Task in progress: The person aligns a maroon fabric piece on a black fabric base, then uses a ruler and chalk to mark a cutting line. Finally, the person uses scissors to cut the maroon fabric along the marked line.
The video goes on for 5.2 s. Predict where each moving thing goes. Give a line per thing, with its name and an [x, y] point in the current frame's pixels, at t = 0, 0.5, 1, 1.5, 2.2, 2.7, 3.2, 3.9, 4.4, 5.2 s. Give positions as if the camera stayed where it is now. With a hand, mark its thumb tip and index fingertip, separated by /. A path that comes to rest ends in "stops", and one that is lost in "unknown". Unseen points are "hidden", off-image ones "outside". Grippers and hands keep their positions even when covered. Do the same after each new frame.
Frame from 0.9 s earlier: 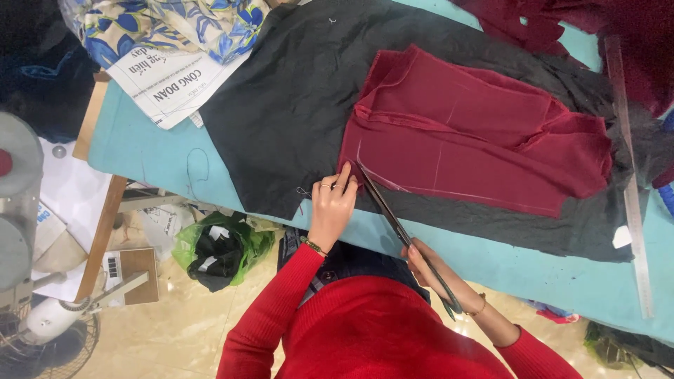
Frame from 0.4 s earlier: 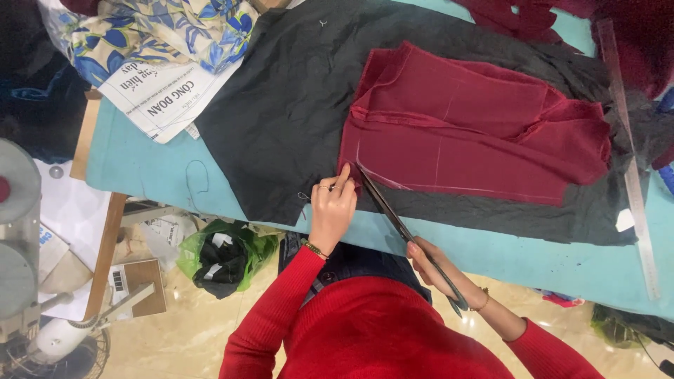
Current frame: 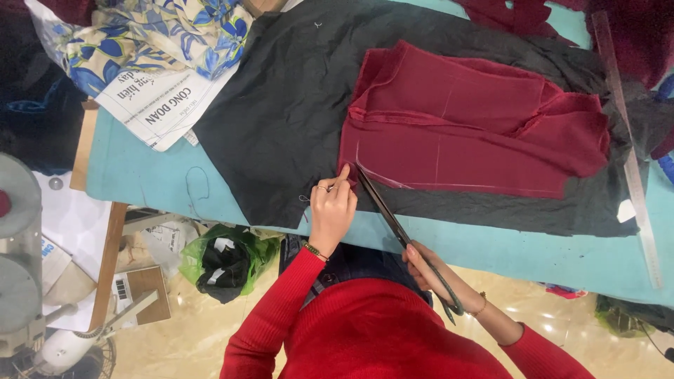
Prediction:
large black tailor's scissors: [406, 242] [396, 243] [388, 246] [385, 244] [377, 246] [419, 212] [430, 180] [434, 183] [426, 260] [478, 234]
small maroon fabric scrap: [350, 177] [348, 178] [348, 178] [347, 177] [343, 178] [350, 175] [353, 177] [347, 176] [224, 157] [224, 157]
left hand: [348, 185]/[346, 191] [345, 189]/[342, 200] [346, 190]/[343, 195] [346, 189]/[342, 196] [346, 189]/[343, 192] [347, 189]/[344, 192] [345, 190]/[347, 193] [343, 191]/[340, 192] [318, 176]/[322, 152] [384, 193]/[384, 162]
right hand: [407, 241]/[404, 262] [398, 246]/[391, 266] [394, 250]/[383, 270] [389, 248]/[376, 265] [382, 250]/[366, 268] [416, 219]/[422, 207] [428, 194]/[434, 194] [430, 195]/[439, 196] [434, 281]/[430, 271] [496, 245]/[479, 254]

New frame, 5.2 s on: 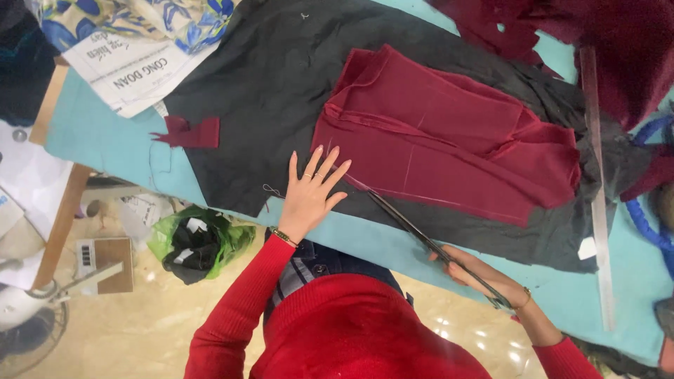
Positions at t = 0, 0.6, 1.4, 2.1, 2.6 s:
large black tailor's scissors: [432, 246] [430, 227] [428, 227] [420, 223] [420, 222]
left hand: [348, 192]/[352, 162] [350, 191]/[353, 160] [350, 191]/[353, 161] [341, 182]/[342, 153] [340, 183]/[340, 154]
right hand: [445, 259]/[430, 267] [437, 238]/[433, 223] [429, 237]/[430, 242] [419, 229]/[421, 218] [419, 227]/[433, 240]

